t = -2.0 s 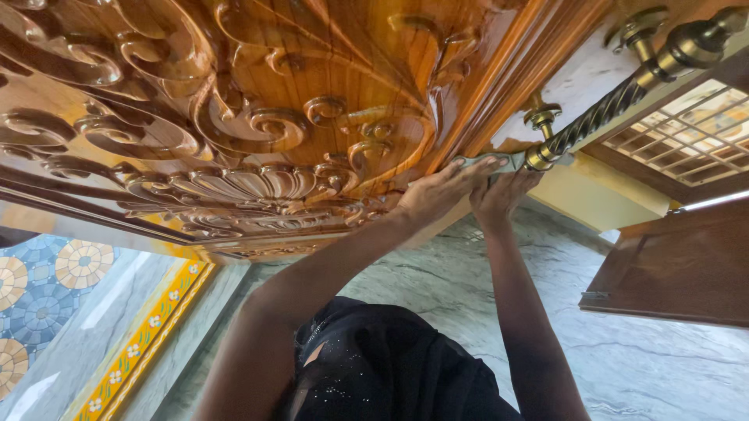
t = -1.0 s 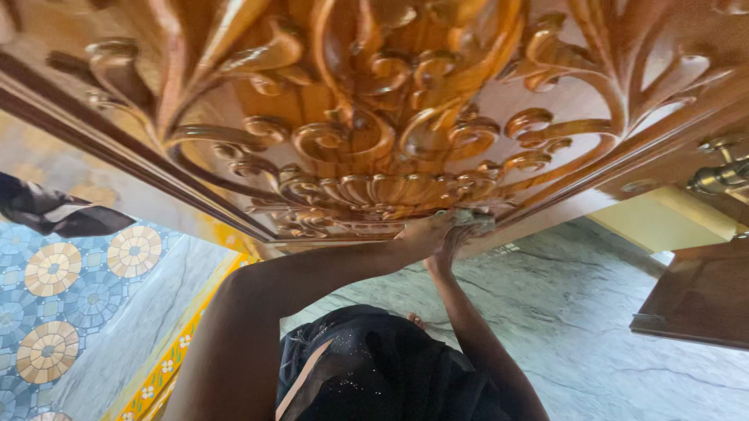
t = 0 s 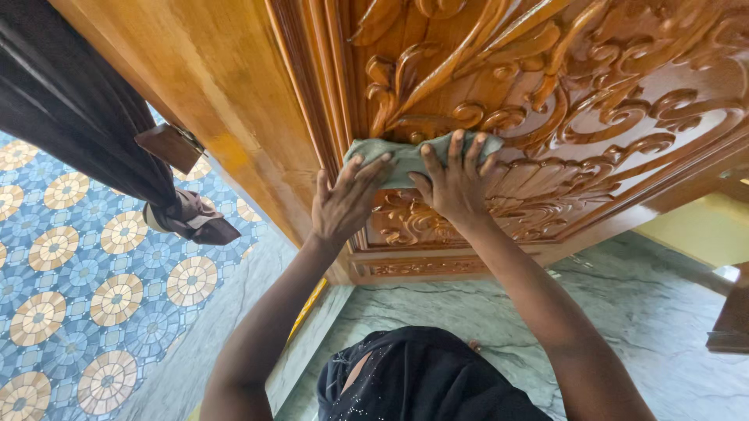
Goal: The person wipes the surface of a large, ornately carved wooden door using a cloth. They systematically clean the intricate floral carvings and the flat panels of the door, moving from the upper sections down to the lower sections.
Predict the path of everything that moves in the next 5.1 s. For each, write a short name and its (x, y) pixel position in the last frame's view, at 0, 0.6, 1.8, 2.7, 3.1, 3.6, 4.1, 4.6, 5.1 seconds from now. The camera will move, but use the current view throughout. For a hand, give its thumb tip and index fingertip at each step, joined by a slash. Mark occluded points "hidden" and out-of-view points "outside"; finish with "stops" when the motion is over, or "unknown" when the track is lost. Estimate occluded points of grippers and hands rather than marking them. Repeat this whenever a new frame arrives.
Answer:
grey-green cloth: (415, 159) (406, 224) (474, 210) (553, 181) (711, 147) (689, 172) (561, 186) (417, 195) (524, 190)
left hand: (363, 181)/(390, 158) (395, 247)/(401, 227) (449, 239)/(462, 217) (532, 179)/(536, 172) (681, 190)/(661, 162) (646, 182)/(644, 166) (533, 216)/(554, 196) (392, 207)/(394, 191) (517, 217)/(511, 190)
right hand: (412, 174)/(426, 147) (422, 238)/(417, 223) (470, 229)/(485, 211) (572, 191)/(564, 171) (712, 167)/(709, 149) (715, 161)/(714, 150) (526, 210)/(551, 187) (407, 220)/(402, 193) (539, 206)/(535, 196)

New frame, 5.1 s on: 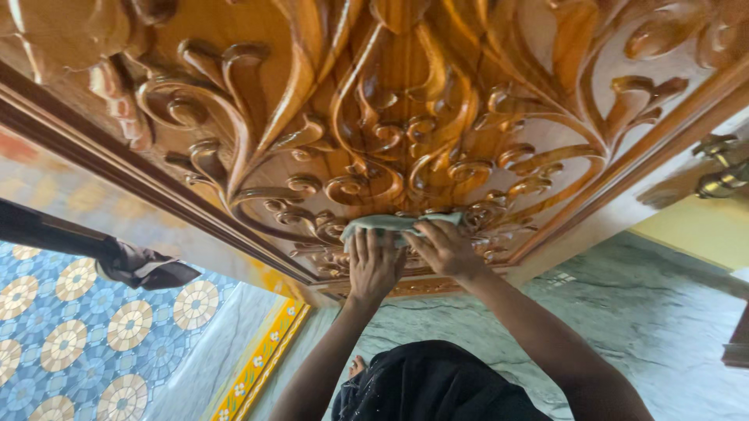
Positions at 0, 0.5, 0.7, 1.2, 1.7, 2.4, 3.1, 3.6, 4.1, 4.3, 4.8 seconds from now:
grey-green cloth: (400, 226) (517, 211) (430, 235) (282, 256) (451, 244) (394, 257) (414, 260) (502, 250) (339, 267) (346, 263) (475, 245)
left hand: (403, 251)/(388, 226) (479, 239)/(488, 219) (401, 254)/(413, 238) (264, 274)/(262, 262) (435, 268)/(443, 254) (367, 281)/(376, 265) (393, 284)/(397, 273) (465, 275)/(470, 260) (313, 283)/(316, 271) (321, 276)/(322, 267) (441, 271)/(448, 258)
right hand: (414, 242)/(406, 233) (524, 225)/(523, 215) (449, 247)/(446, 235) (299, 281)/(290, 260) (466, 262)/(464, 255) (412, 270)/(406, 260) (422, 273)/(423, 270) (509, 267)/(504, 256) (358, 283)/(349, 270) (362, 283)/(353, 269) (488, 266)/(482, 254)

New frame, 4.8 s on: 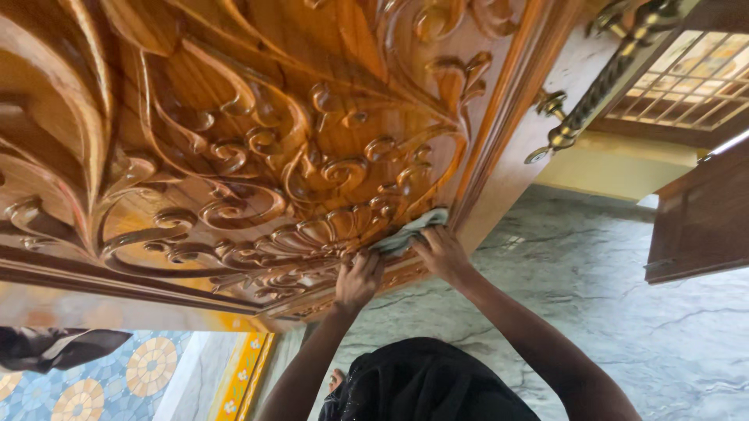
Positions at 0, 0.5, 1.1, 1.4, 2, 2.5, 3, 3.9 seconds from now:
grey-green cloth: (405, 235) (484, 64) (457, 205) (466, 198) (497, 166) (434, 235) (333, 207) outside
left hand: (377, 269)/(381, 254) (443, 122)/(465, 64) (451, 236)/(457, 210) (465, 229)/(474, 203) (471, 210)/(486, 178) (412, 271)/(422, 246) (325, 267)/(312, 234) outside
right hand: (423, 252)/(413, 241) (487, 89)/(508, 41) (460, 216)/(465, 202) (472, 217)/(481, 200) (477, 189)/(499, 161) (422, 262)/(433, 238) (320, 218)/(326, 195) outside

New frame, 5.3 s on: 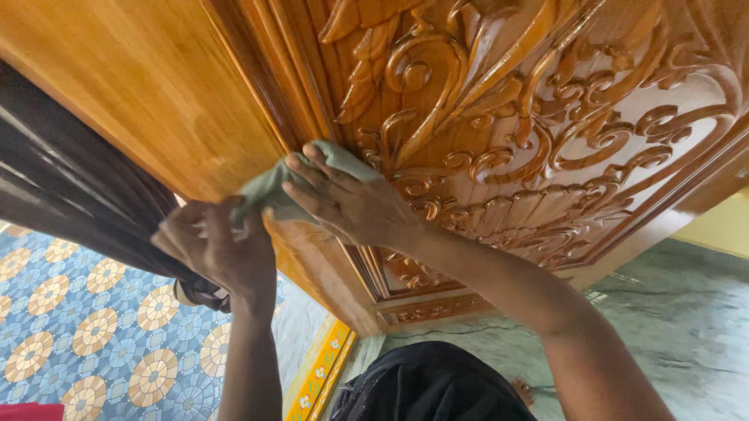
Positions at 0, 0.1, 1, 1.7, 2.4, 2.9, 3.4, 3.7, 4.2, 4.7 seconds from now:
grey-green cloth: (293, 184) (233, 163) (363, 278) (266, 175) (316, 250) (350, 277) (314, 124) (313, 145) (345, 245) (370, 297)
left hand: (244, 208)/(234, 207) (208, 204)/(197, 203) (370, 304)/(353, 286) (270, 215)/(244, 209) (336, 260)/(315, 250) (367, 294)/(339, 279) (302, 166)/(279, 140) (309, 170)/(283, 145) (334, 255)/(327, 244) (343, 318)/(342, 302)
right hand: (308, 218)/(286, 180) (289, 191)/(262, 150) (379, 295)/(357, 283) (320, 205)/(298, 175) (341, 265)/(323, 252) (380, 298)/(361, 279) (325, 152)/(307, 107) (321, 173)/(308, 136) (345, 261)/(346, 238) (411, 280)/(402, 266)

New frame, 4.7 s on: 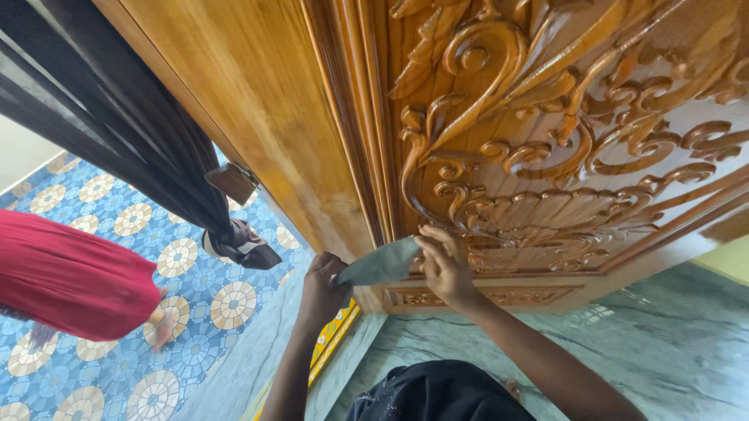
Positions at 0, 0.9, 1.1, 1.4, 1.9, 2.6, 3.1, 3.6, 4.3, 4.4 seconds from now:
grey-green cloth: (379, 264) (440, 296) (463, 293) (496, 299) (489, 291) (359, 129) (365, 217) (400, 285) (405, 267) (415, 265)
left hand: (349, 282)/(350, 266) (423, 318)/(416, 299) (436, 327)/(426, 309) (429, 301)/(425, 288) (416, 284)/(419, 276) (361, 155)/(344, 120) (363, 229)/(352, 208) (385, 305)/(392, 289) (411, 277)/(402, 257) (414, 252)/(400, 228)
right hand: (423, 254)/(416, 237) (480, 278)/(478, 279) (514, 275)/(516, 277) (547, 280)/(559, 292) (557, 273)/(557, 269) (367, 157)/(397, 124) (371, 230)/(388, 210) (402, 302)/(408, 287) (459, 281)/(478, 257) (443, 262)/(462, 241)

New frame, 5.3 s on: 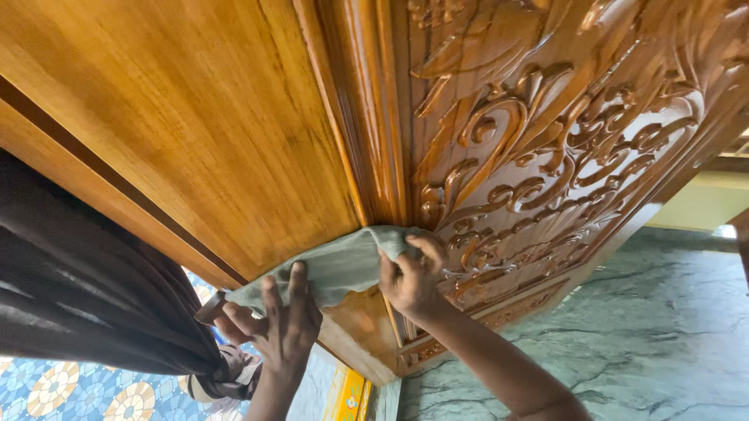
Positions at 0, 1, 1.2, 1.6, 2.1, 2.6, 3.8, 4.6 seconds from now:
grey-green cloth: (334, 264) (428, 207) (488, 192) (628, 153) (716, 107) (686, 131) (526, 229) (376, 305)
left hand: (309, 287)/(295, 266) (460, 227)/(423, 198) (509, 214)/(482, 185) (632, 177)/(630, 145) (697, 136)/(712, 96) (681, 161)/(704, 125) (526, 265)/(534, 236) (365, 356)/(359, 329)
right hand: (379, 254)/(395, 248) (472, 202)/(475, 196) (532, 187)/(538, 180) (681, 140)/(694, 136) outside (696, 141)/(725, 106) (526, 247)/(538, 215) (372, 340)/(362, 317)

